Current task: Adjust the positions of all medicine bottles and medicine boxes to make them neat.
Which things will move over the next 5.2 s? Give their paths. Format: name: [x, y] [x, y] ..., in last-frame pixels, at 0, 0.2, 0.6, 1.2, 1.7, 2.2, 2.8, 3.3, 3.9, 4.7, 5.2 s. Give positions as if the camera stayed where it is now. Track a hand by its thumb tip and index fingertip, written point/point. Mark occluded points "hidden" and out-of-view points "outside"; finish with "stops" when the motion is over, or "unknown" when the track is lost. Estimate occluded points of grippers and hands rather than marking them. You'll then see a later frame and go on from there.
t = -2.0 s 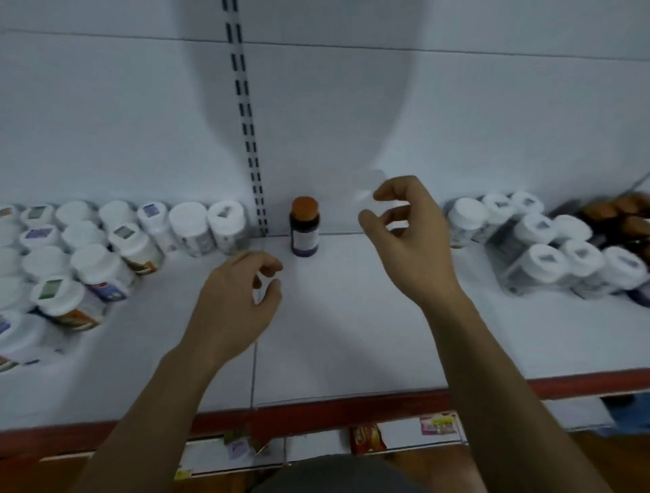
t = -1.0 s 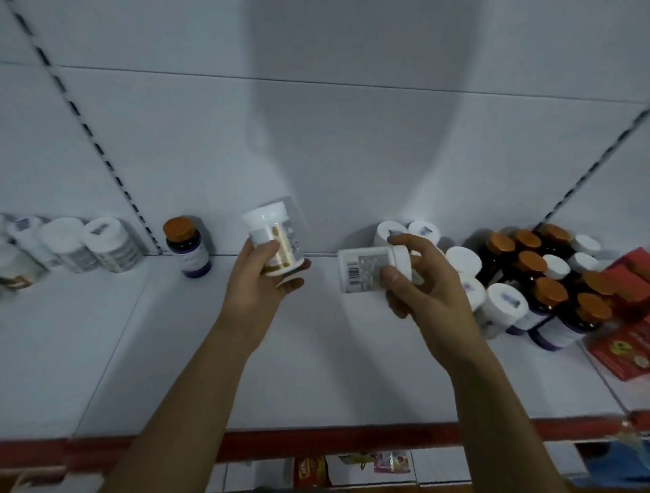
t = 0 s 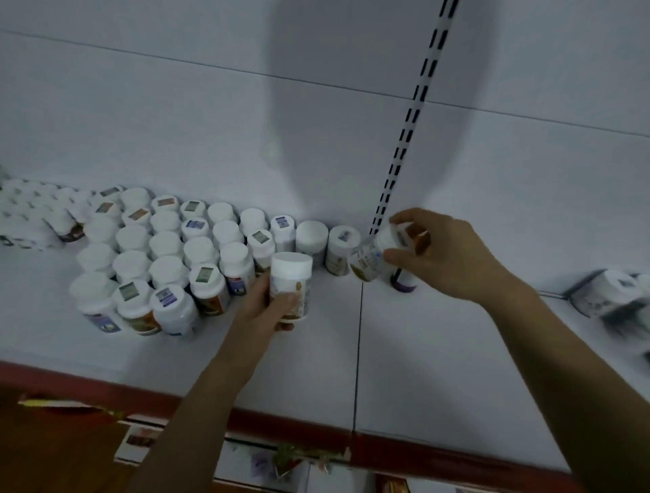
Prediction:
white bottle with plain cap and gold label: [290, 286] [290, 293] [286, 293] [295, 292] [329, 281] [304, 269] stops
white bottle with stickered cap: outside outside outside outside outside outside outside outside outside [444, 291] [350, 281]
white bottle with stickered cap: [603, 293] [603, 293] [603, 293] [603, 293] [603, 293] [603, 293] [603, 293] [603, 293] [611, 294] [331, 302] [269, 310]
left hand: [292, 294]/[291, 268] [296, 300]/[293, 278] [288, 303]/[289, 278] [306, 306]/[298, 281] [302, 328]/[304, 306] [299, 330]/[297, 316] [362, 334]/[365, 330] [531, 338]/[535, 320] [640, 315]/[608, 286] [337, 301]/[332, 275] [268, 308]/[272, 286]
right hand: [386, 253]/[390, 225] [380, 259]/[382, 233] [377, 261]/[378, 236] [306, 274]/[310, 247] [326, 276]/[332, 247] [294, 275]/[309, 254] [386, 304]/[393, 291] outside outside [471, 303]/[471, 267] [346, 290]/[356, 251]

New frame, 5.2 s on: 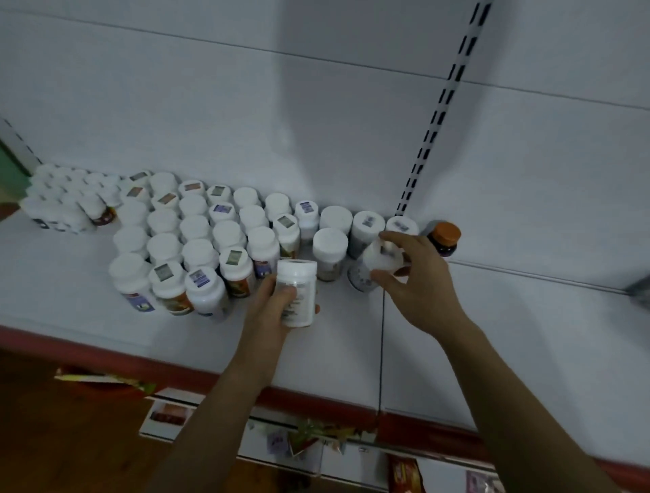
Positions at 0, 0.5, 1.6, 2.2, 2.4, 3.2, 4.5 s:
dark bottle with orange cap and purple-white label: [443, 239] [443, 239] [443, 239] [438, 245] [436, 250] outside outside
white bottle with stickered cap: [375, 265] [362, 259] stops
white bottle with stickered cap: [297, 293] [301, 292] [407, 267] [396, 264] stops
left hand: [297, 290]/[299, 269] [301, 289]/[301, 270] [321, 288]/[314, 267] [325, 288]/[314, 253] [341, 301]/[336, 301] outside outside
right hand: [372, 274]/[382, 236] [356, 268]/[364, 240] [401, 272]/[415, 247] [420, 246]/[432, 233] [434, 241]/[440, 217] outside outside

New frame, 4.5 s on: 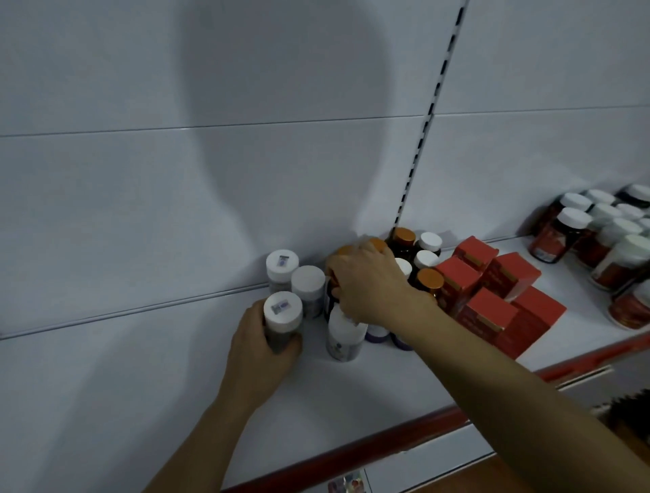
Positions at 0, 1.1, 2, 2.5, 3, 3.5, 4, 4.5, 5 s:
dark bottle with orange cap and purple-white label: [341, 276] [346, 293] stops
white bottle with plain cap: [309, 289] [77, 300] outside outside stops
white bottle with stickered cap: [282, 319] outside outside outside outside outside outside outside outside
left hand: [300, 334]/[285, 303] outside outside outside outside outside outside stops
right hand: [344, 285]/[342, 279] [73, 287]/[77, 290] outside outside outside outside outside outside outside

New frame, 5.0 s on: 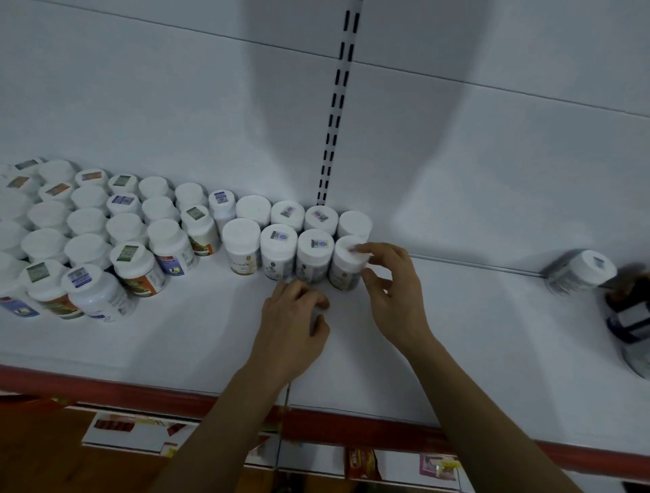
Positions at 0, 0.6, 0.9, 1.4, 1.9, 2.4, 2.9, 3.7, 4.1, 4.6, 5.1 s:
white bottle with stickered cap: outside outside outside [637, 298] [473, 272] [405, 250] [387, 242] [387, 233] stops
white bottle with stickered cap: [581, 273] [581, 273] [573, 273] [509, 292] [382, 298] [347, 311] [341, 296] [377, 304] [379, 303] [385, 271] [384, 267]
left hand: [320, 320]/[324, 307] [550, 324]/[537, 276] [596, 296]/[562, 261] [537, 304]/[498, 278] [403, 320]/[377, 270] [354, 338]/[348, 288] [357, 321]/[344, 273] [368, 323]/[359, 287] [356, 320]/[370, 310] [351, 334]/[357, 320] [350, 337]/[356, 323]
right hand: [368, 274]/[360, 249] outside outside [635, 293]/[612, 279] [487, 272]/[472, 247] [405, 256]/[406, 237] [390, 246]/[395, 230] [381, 294]/[393, 281] [401, 286]/[403, 288] [372, 276]/[397, 257] [371, 278]/[406, 243]

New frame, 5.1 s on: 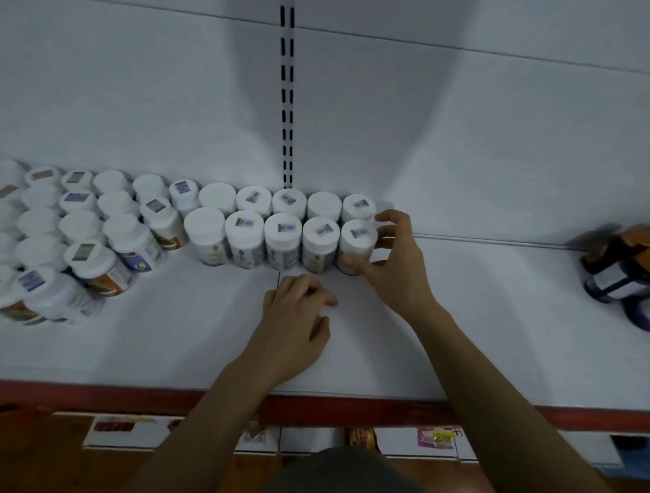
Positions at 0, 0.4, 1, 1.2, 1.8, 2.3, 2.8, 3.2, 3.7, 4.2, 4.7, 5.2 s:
dark bottle with white cap and blue label: outside outside outside outside [638, 236] [428, 274] [379, 291] [396, 288] [434, 253] [419, 227] [416, 238] [413, 236]
dark bottle with white cap and blue label: outside outside outside outside outside [457, 219] [388, 222] [396, 222] [396, 222] [396, 222] [391, 224] [388, 224]
left hand: [325, 319]/[332, 305] [460, 311]/[472, 287] outside outside outside [434, 263]/[447, 237] [389, 289]/[397, 258] [404, 311]/[401, 264] [411, 291]/[411, 257] [403, 306]/[413, 296] stops
right hand: [342, 258]/[376, 220] [555, 274]/[561, 256] outside outside outside [467, 217]/[462, 193] [392, 217]/[396, 202] [416, 264]/[407, 242] [451, 237]/[447, 218] [422, 214]/[416, 195] [388, 207]/[390, 193] [402, 216]/[393, 192]

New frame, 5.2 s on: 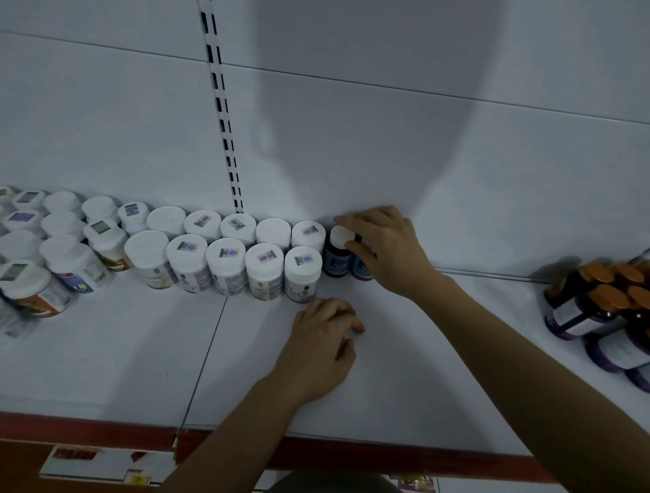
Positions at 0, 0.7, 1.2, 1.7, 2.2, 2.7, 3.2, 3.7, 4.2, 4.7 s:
dark bottle with white cap and blue label: outside outside outside outside outside outside outside [432, 258] [397, 257] [411, 248]
amber bottle with orange cap and orange label: [649, 278] [649, 278] [649, 278] [649, 278] [649, 278] [648, 286] [583, 268] [375, 306] [372, 309] [369, 303]
left hand: [349, 339]/[360, 330] [348, 340]/[359, 332] [352, 342]/[361, 331] [596, 309]/[603, 292] outside outside [569, 250]/[579, 239] [376, 305]/[382, 279] [387, 331]/[382, 271] [371, 331]/[366, 281]
right hand: [351, 244]/[342, 220] [374, 242]/[370, 230] [383, 251]/[395, 226] outside outside outside outside [445, 257]/[439, 233] [405, 253]/[397, 234] [378, 294]/[362, 275]

